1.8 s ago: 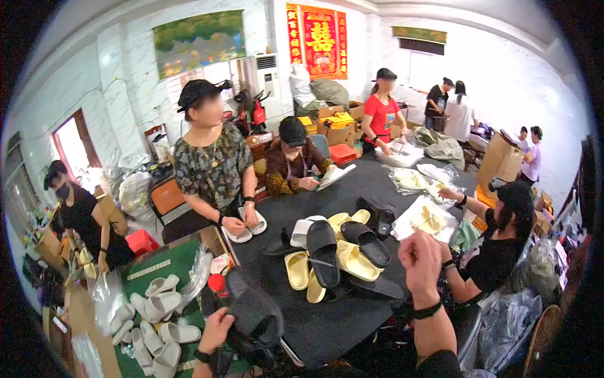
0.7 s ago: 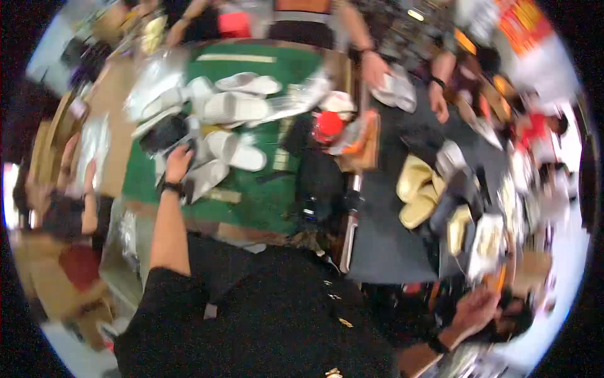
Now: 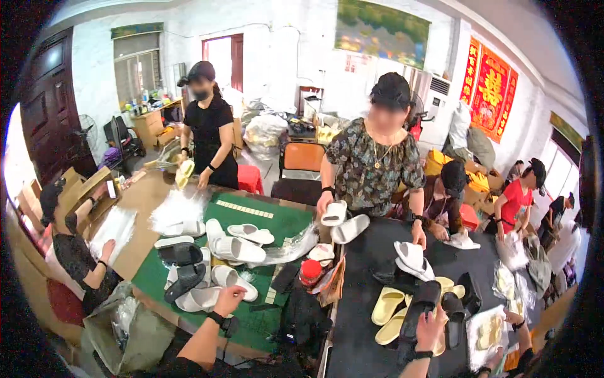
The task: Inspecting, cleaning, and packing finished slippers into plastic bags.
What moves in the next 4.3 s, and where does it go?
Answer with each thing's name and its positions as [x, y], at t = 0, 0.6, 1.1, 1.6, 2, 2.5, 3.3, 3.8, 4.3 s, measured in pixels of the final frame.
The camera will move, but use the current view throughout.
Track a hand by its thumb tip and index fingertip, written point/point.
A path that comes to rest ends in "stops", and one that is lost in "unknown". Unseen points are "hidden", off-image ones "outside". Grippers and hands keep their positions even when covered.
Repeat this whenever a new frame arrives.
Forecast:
black slipper: [421, 307] [423, 300] [443, 296] [340, 352] [341, 353] [341, 352] [340, 357] stops
black slipper: [454, 317] [454, 317] [454, 299] [373, 363] [372, 362] [372, 363] [361, 366] stops
left hand: [243, 295]/[244, 293] [247, 332]/[247, 329] [255, 331]/[256, 327] [296, 338]/[298, 335] [334, 358]/[343, 351] [340, 370]/[346, 361] [356, 181]/[339, 142] [359, 224]/[359, 199] [355, 371]/[358, 369]
right hand: [442, 312]/[439, 305] [432, 291]/[440, 286] [461, 309]/[457, 301] [376, 361]/[374, 366] [361, 365]/[365, 370] [358, 369]/[361, 374] [372, 370]/[370, 369] [377, 376]/[371, 377] [369, 367]/[361, 373]

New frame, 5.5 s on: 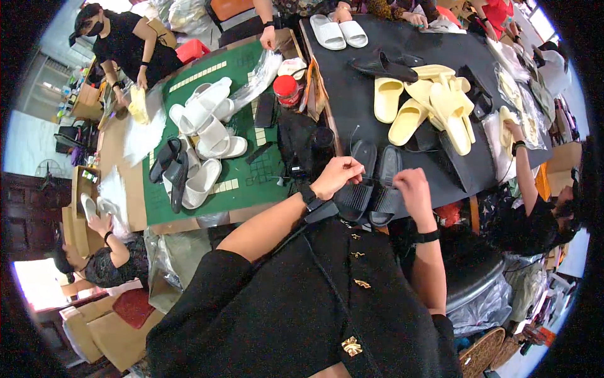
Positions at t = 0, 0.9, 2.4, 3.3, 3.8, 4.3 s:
black slipper: [357, 180] [360, 175] [365, 164] stops
left hand: [361, 167]/[361, 172] [350, 190]/[351, 173] [332, 190]/[331, 183] [342, 202]/[344, 199] [349, 211]/[348, 209] [361, 222]/[364, 219]
right hand: [398, 183]/[400, 179] [428, 147]/[427, 146] [405, 157]/[405, 157] [392, 175]/[392, 175] [392, 179]/[390, 179] [386, 184]/[386, 183]

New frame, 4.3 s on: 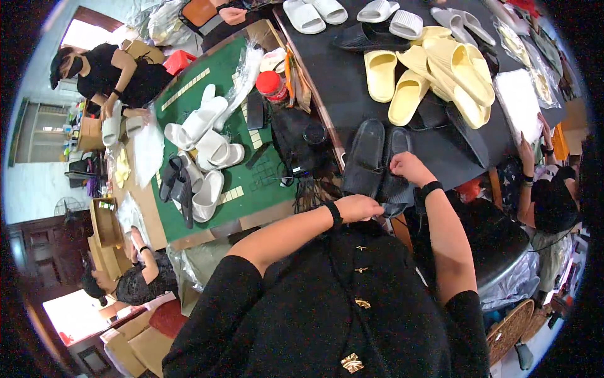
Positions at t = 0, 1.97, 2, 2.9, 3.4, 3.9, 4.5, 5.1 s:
left hand: [371, 216]/[374, 212] [372, 171]/[373, 173] [371, 173]/[372, 175] [364, 178]/[363, 179] [363, 177]/[363, 177] [360, 173]/[362, 173] [354, 176]/[353, 175] [356, 179]/[356, 179]
right hand: [395, 171]/[395, 168] [379, 185]/[381, 184] [379, 187]/[381, 186] [371, 187]/[372, 185] [368, 187]/[368, 185] [366, 184]/[367, 181] [361, 184]/[359, 180] [365, 189]/[365, 188]

